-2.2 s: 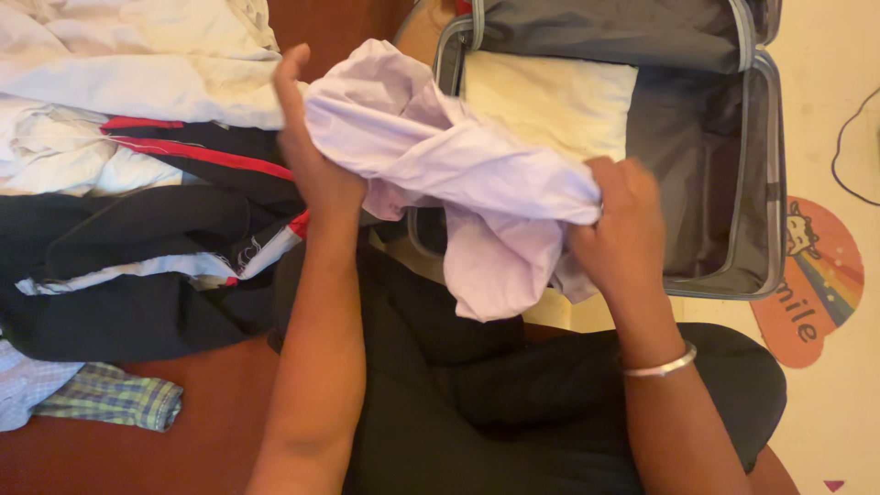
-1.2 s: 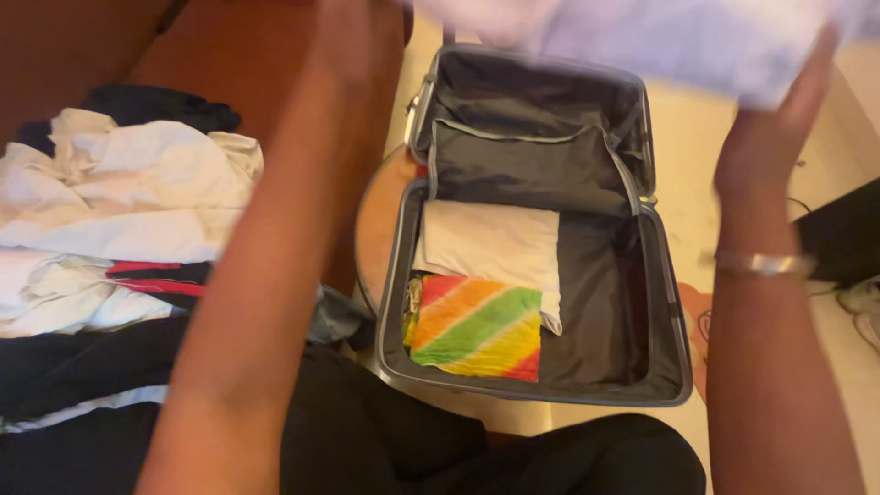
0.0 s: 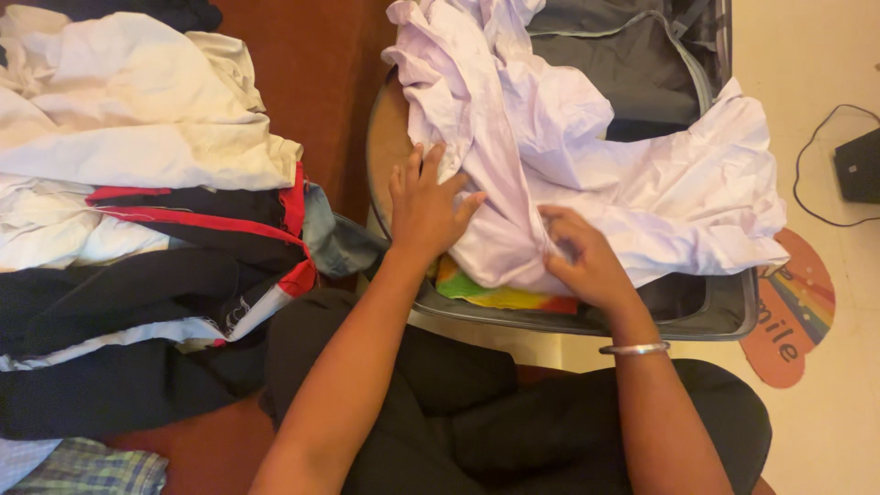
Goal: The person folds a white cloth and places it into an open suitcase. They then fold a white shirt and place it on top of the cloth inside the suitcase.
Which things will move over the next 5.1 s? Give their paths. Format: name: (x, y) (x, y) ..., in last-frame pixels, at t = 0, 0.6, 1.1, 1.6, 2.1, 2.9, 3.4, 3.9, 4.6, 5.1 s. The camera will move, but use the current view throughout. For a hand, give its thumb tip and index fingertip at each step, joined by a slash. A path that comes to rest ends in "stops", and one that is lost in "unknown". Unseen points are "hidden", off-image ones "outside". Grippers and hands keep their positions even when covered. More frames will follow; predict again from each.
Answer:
pale lilac-white shirt: (564, 158) (543, 150) (550, 161) (530, 168) (549, 172) (564, 185) (563, 191) (597, 205) (575, 188) (555, 170)
left hand: (480, 200)/(465, 181) (360, 165)/(347, 139) (491, 185)/(496, 174) (410, 157)/(401, 172) (509, 274)/(522, 248) (386, 150)/(368, 140) (429, 122)/(401, 72) (689, 144)/(746, 103) (519, 211)/(502, 203) (478, 177)/(452, 176)
right hand: (545, 256)/(551, 241) (511, 260)/(525, 250) (511, 255)/(523, 238) (526, 263)/(541, 240) (539, 277)/(543, 248) (576, 332)/(580, 303) (557, 326)/(555, 310) (687, 246)/(676, 229) (688, 334)/(631, 290) (745, 262)/(771, 271)

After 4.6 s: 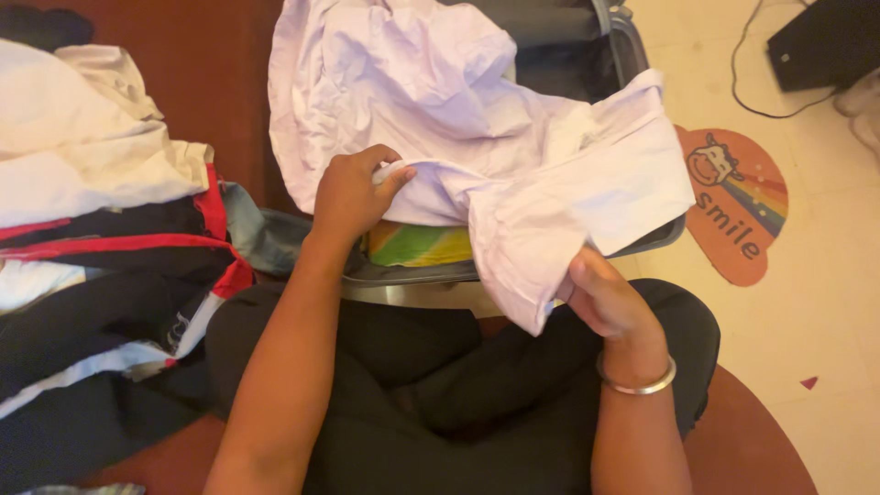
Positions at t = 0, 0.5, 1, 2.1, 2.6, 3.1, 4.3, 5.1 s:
pale lilac-white shirt: (461, 138) (443, 123) (441, 131) (433, 129) (455, 139) (438, 128) (470, 106) (480, 117)
left hand: (413, 172)/(397, 167) (358, 145)/(336, 149) (361, 163)/(337, 163) (318, 167)/(312, 150) (284, 144)/(273, 143) (297, 109)/(279, 93) outside (409, 199)/(422, 181)
right hand: (586, 264)/(541, 230) (650, 180)/(679, 185) (684, 165)/(679, 164) (553, 201)/(557, 185) (687, 219)/(701, 213) (472, 225)/(477, 189) (494, 177)/(508, 195) (554, 148)/(571, 154)

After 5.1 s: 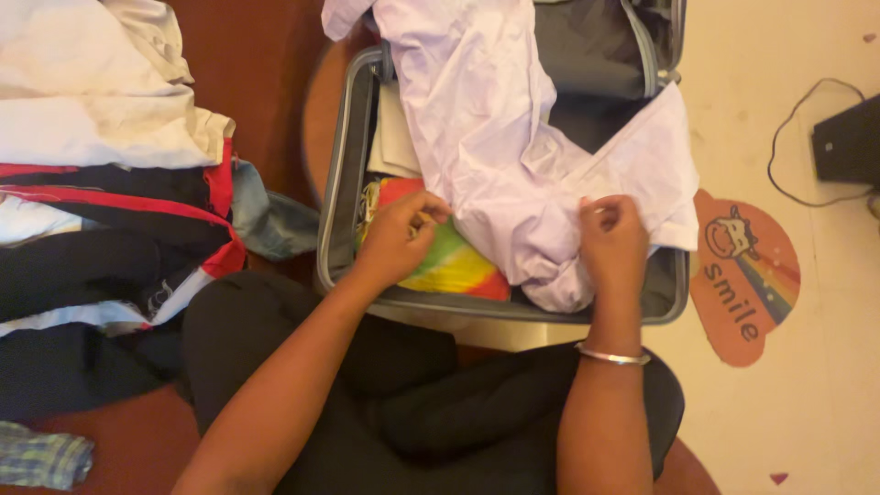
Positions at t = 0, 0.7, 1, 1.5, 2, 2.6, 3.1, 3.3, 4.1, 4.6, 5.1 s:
pale lilac-white shirt: (516, 158) (521, 168) (511, 165) (480, 174) (487, 182) (503, 179) (483, 187) (491, 192) (493, 195) (489, 195) (480, 198)
left hand: (431, 224)/(446, 210) (573, 331)/(568, 283) (450, 229)/(433, 217) (372, 204)/(382, 199) (330, 250)/(339, 213) (413, 363)/(431, 329) (368, 304)/(394, 286) (362, 296)/(389, 277) (356, 262)/(355, 250) (337, 236)/(344, 227) (316, 272)/(326, 260)
right hand: (583, 202)/(597, 210) (640, 223)/(652, 233) (626, 209)/(604, 236) (625, 202)/(616, 215) (589, 206)/(608, 196) (660, 169)/(645, 145) (763, 179)/(746, 160) (761, 214)/(799, 179) (743, 235)/(717, 204) (764, 235)/(744, 215) (700, 211)/(688, 200)

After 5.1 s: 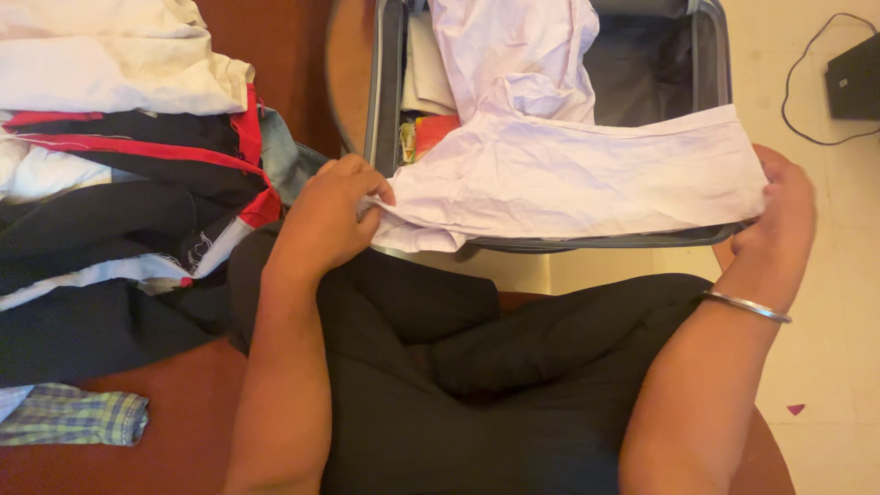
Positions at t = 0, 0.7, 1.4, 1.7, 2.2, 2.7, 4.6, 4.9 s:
pale lilac-white shirt: (536, 138) (530, 139) (542, 144) (567, 221) (557, 192) (573, 182) (544, 133) (556, 128)
left hand: (376, 212)/(388, 198) (444, 268)/(430, 229) (432, 227)/(453, 208) (517, 369)/(533, 365) (539, 318)/(551, 310) (476, 223)/(474, 207) outside outside
right hand: (761, 152)/(744, 142) (711, 175)/(728, 198) (821, 176)/(813, 145) (867, 193)/(861, 201) (627, 170)/(648, 157) (658, 173)/(671, 187) (613, 178)/(615, 191) (608, 182)/(612, 183)

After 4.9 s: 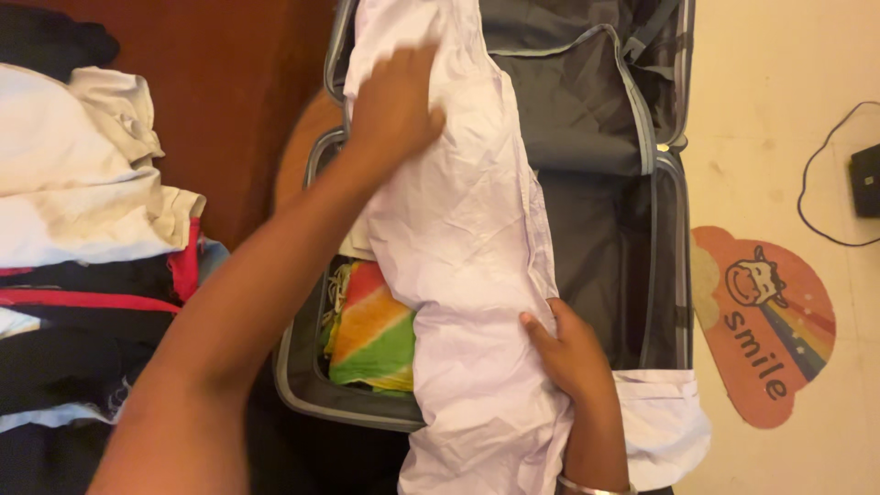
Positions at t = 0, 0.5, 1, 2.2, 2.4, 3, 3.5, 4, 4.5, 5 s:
pale lilac-white shirt: (467, 261) (473, 283) (481, 301) (480, 337) (464, 346) (458, 308) (423, 327) (389, 312) (348, 369) (324, 405)
left hand: (436, 109)/(431, 50) (439, 361)/(421, 337) (428, 376)/(411, 350) (374, 420)/(405, 395) (302, 396)/(333, 381) (293, 324)/(303, 286) (265, 375)/(291, 345) (168, 350)/(170, 301) (51, 431)/(125, 389) outside
right hand: (528, 314)/(538, 308) (565, 290)/(583, 283) (732, 370)/(682, 396) (806, 420)/(807, 371) (823, 398)/(825, 346) (759, 349)/(750, 324) (711, 351)/(755, 351) (561, 396)/(631, 333) (467, 453)/(508, 373) (490, 391)/(483, 370)

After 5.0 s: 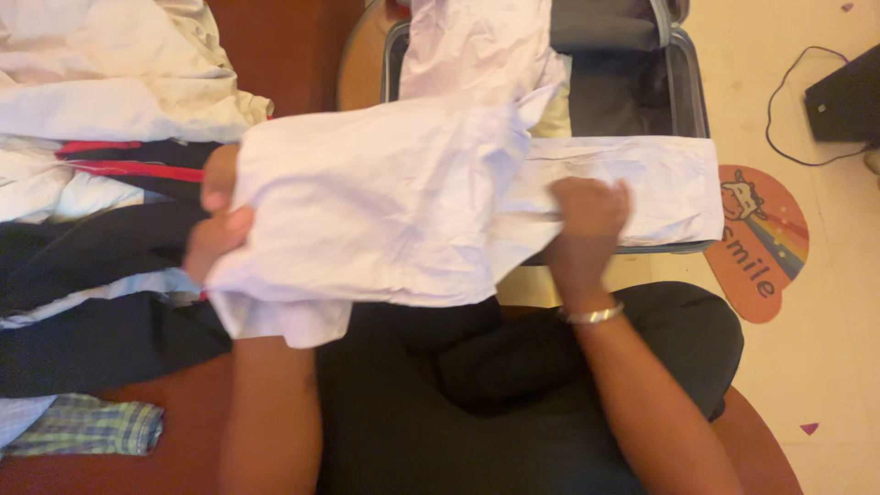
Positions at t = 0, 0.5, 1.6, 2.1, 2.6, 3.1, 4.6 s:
pale lilac-white shirt: (461, 165) (464, 223) (500, 239) (499, 226) (497, 211) (495, 215) (490, 228)
left hand: (253, 244)/(243, 233) (327, 289)/(331, 302) (521, 199)/(526, 192) (520, 191)/(517, 156) (449, 253)/(416, 262) (420, 247)/(418, 241) (419, 255)/(416, 223)
right hand: (563, 210)/(558, 188) (787, 253)/(781, 238) (868, 252)/(843, 205) (861, 280)/(829, 244) (822, 282)/(842, 272) (837, 281)/(860, 277) (850, 265)/(839, 278)

